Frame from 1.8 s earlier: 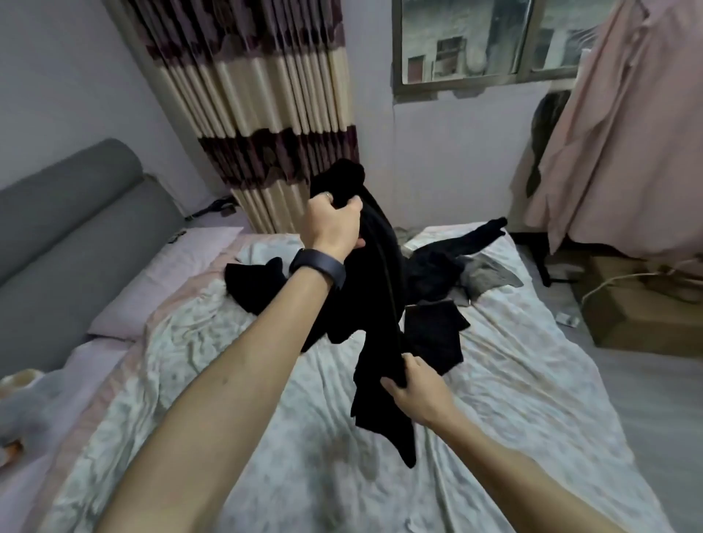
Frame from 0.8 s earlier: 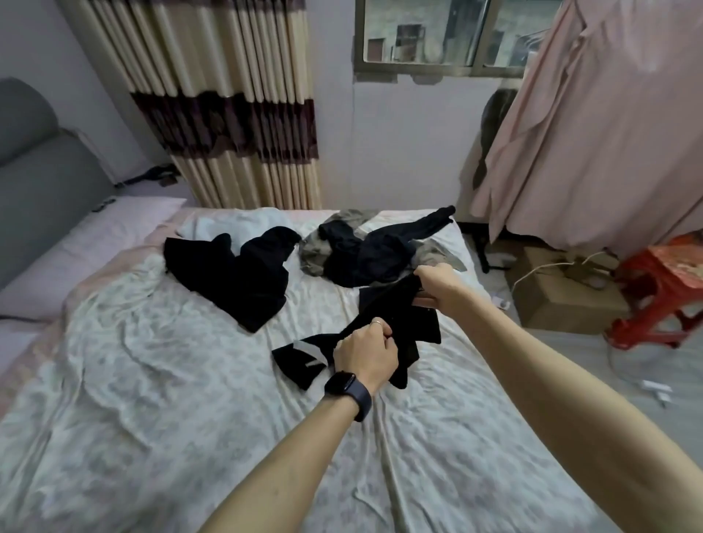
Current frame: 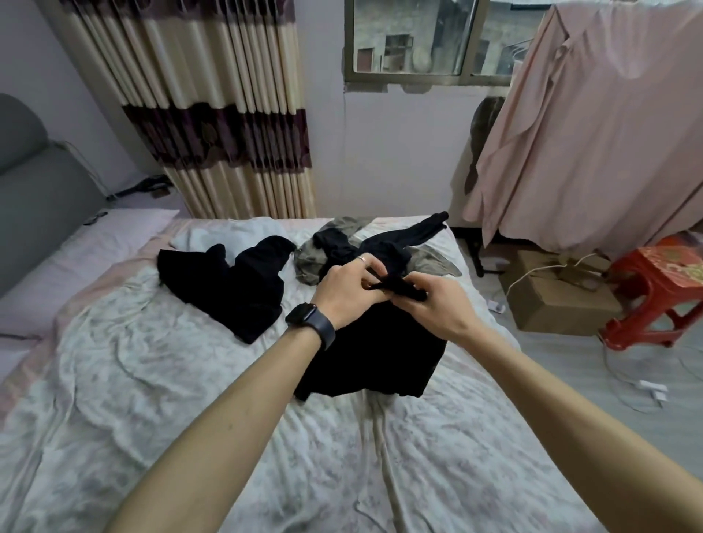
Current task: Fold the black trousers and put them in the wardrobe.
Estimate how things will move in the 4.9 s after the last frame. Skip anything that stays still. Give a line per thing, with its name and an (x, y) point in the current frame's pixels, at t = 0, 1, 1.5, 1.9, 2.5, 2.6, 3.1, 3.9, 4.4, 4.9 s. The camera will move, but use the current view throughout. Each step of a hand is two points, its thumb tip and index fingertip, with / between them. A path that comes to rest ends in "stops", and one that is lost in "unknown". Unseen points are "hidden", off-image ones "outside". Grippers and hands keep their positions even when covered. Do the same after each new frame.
black trousers with white tags: (373, 349) (402, 361) (385, 362) (432, 377) (471, 153) (489, 116) outside (397, 346) (354, 337) (354, 338)
left hand: (392, 294)/(382, 278) (337, 352)/(327, 342) (423, 403)/(432, 392) (418, 337)/(430, 327) outside outside unknown
right hand: (393, 298)/(400, 294) (468, 330)/(474, 324) (450, 391)/(439, 383) (539, 372)/(504, 341) outside outside unknown

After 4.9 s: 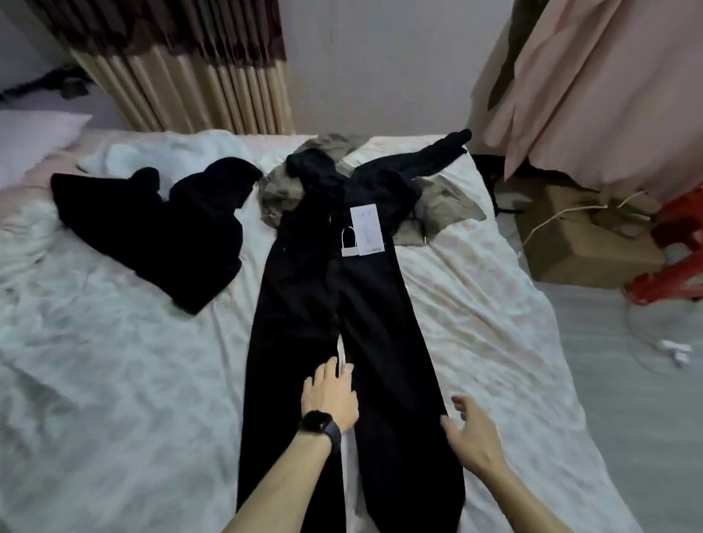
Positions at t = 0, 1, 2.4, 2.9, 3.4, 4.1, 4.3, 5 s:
black trousers with white tags: (346, 330) (393, 456) (301, 478) (287, 467) (293, 413) (304, 361) (301, 366) (305, 327)
left hand: (357, 392)/(351, 363) outside outside outside (321, 476)/(299, 442) (301, 387)/(300, 392) (260, 402)/(250, 411) (289, 266)/(281, 269)
right hand: (441, 422)/(453, 406) outside outside outside/(290, 525) (342, 413)/(366, 402) (334, 280)/(335, 263) (267, 317)/(271, 305) (322, 256)/(322, 260)

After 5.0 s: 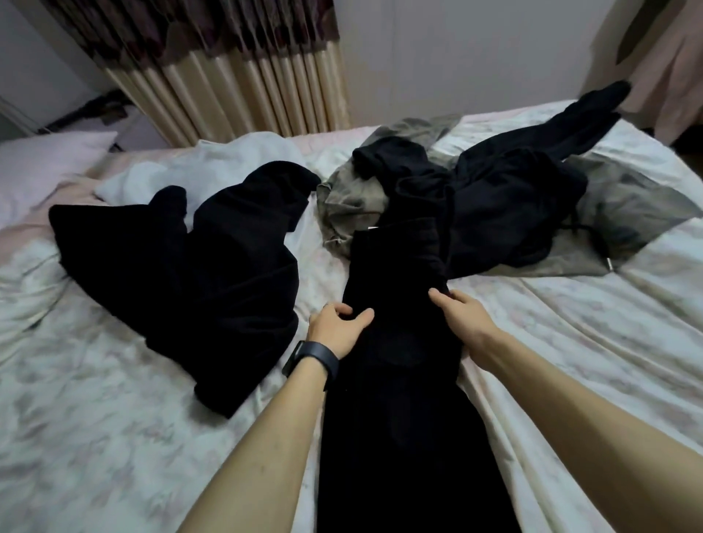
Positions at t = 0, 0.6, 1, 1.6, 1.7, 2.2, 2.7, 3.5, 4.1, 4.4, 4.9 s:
black trousers with white tags: (401, 412) (397, 419) (394, 435) (411, 531) outside (426, 507) outside outside hidden hidden hidden
left hand: (370, 309)/(355, 312) (343, 300)/(334, 310) (359, 335)/(313, 308) (416, 439)/(400, 403) (425, 442)/(405, 402) (410, 437)/(395, 395) outside outside unknown
right hand: (427, 290)/(425, 296) (392, 298)/(402, 300) (432, 334)/(442, 332) (452, 424)/(442, 439) (451, 402)/(450, 424) (490, 403)/(491, 407) outside outside unknown

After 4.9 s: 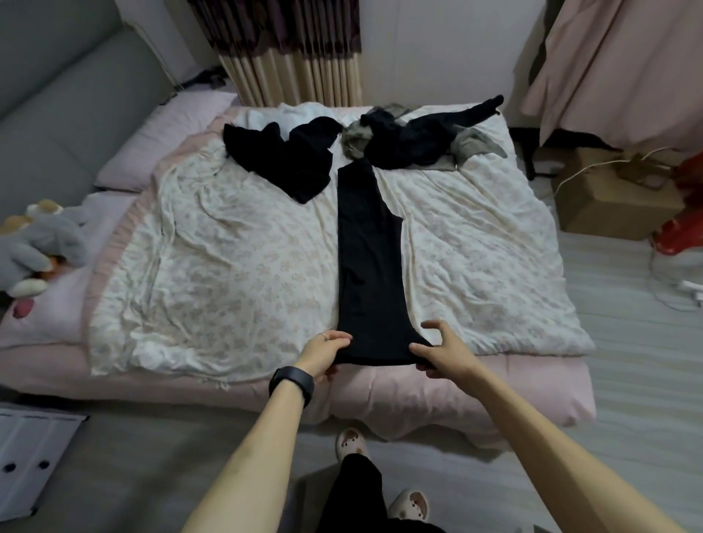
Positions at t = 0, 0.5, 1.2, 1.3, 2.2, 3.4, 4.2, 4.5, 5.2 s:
black trousers with white tags: (371, 269) (365, 211) (360, 194) (361, 193) (361, 213) (365, 211) (380, 283) (379, 265) (377, 272)
left hand: (348, 342)/(351, 340) (341, 186)/(334, 186) (339, 160)/(336, 160) (339, 156)/(336, 157) (347, 202)/(342, 190) (346, 246)/(337, 251) (346, 320)/(356, 317) (345, 279)/(345, 274) (345, 238)/(344, 243)
right hand: (412, 346)/(420, 335) (399, 190)/(398, 194) (375, 158)/(377, 155) (373, 152)/(377, 151) (380, 210)/(385, 197) (401, 248)/(403, 256) (434, 322)/(426, 323) (417, 276)/(411, 267) (399, 234)/(400, 241)

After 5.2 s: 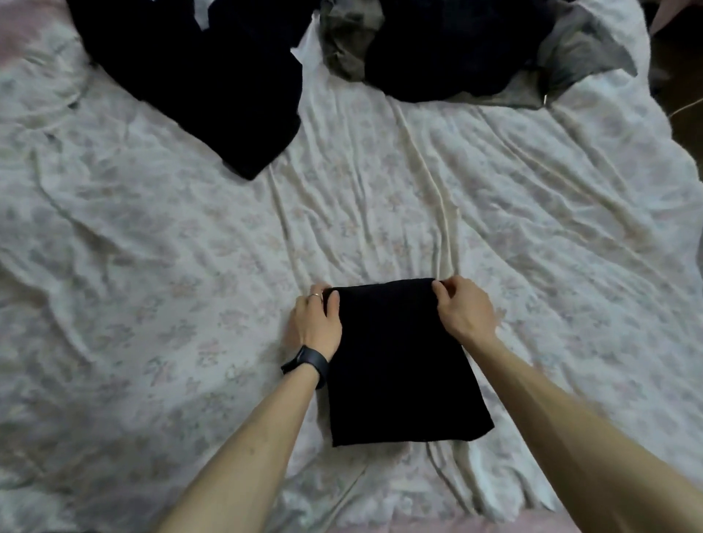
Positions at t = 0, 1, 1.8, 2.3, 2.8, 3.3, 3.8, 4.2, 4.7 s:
black trousers with white tags: (398, 363) (408, 359) (430, 371) (478, 401) hidden hidden hidden hidden hidden
left hand: (335, 290)/(331, 291) (398, 312)/(390, 280) (384, 339)/(369, 324) (334, 498)/(277, 378) unknown
right hand: (440, 278)/(441, 288) (419, 402)/(433, 384) (494, 387)/(501, 383) (603, 351)/(613, 265) unknown

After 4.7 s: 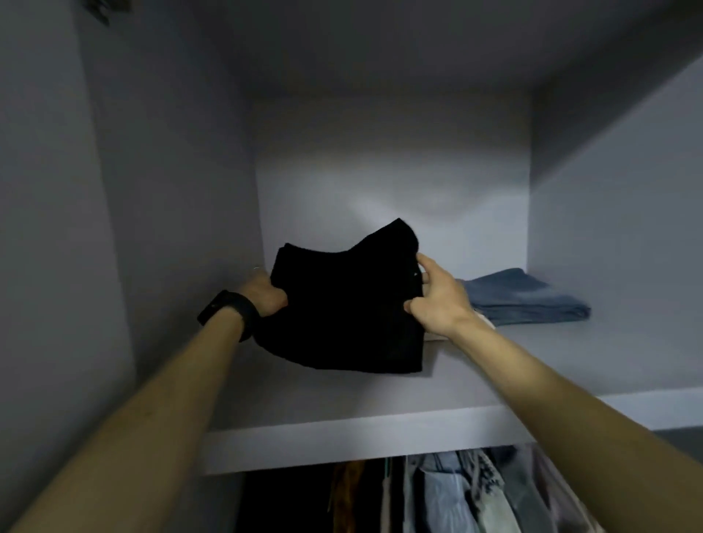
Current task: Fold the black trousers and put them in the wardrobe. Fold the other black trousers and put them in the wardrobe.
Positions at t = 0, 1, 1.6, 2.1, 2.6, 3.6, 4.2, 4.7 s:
black trousers with white tags: (346, 306) (302, 314) (305, 301) (306, 298) (305, 315) hidden hidden hidden
left hand: (289, 297)/(267, 276) (315, 341)/(296, 321) (317, 320)/(297, 308) (313, 328)/(303, 315) (479, 379)/(462, 344) unknown
right hand: (414, 300)/(413, 253) (323, 355)/(329, 327) (326, 328)/(328, 310) (349, 332)/(342, 306) (574, 428)/(558, 380) unknown

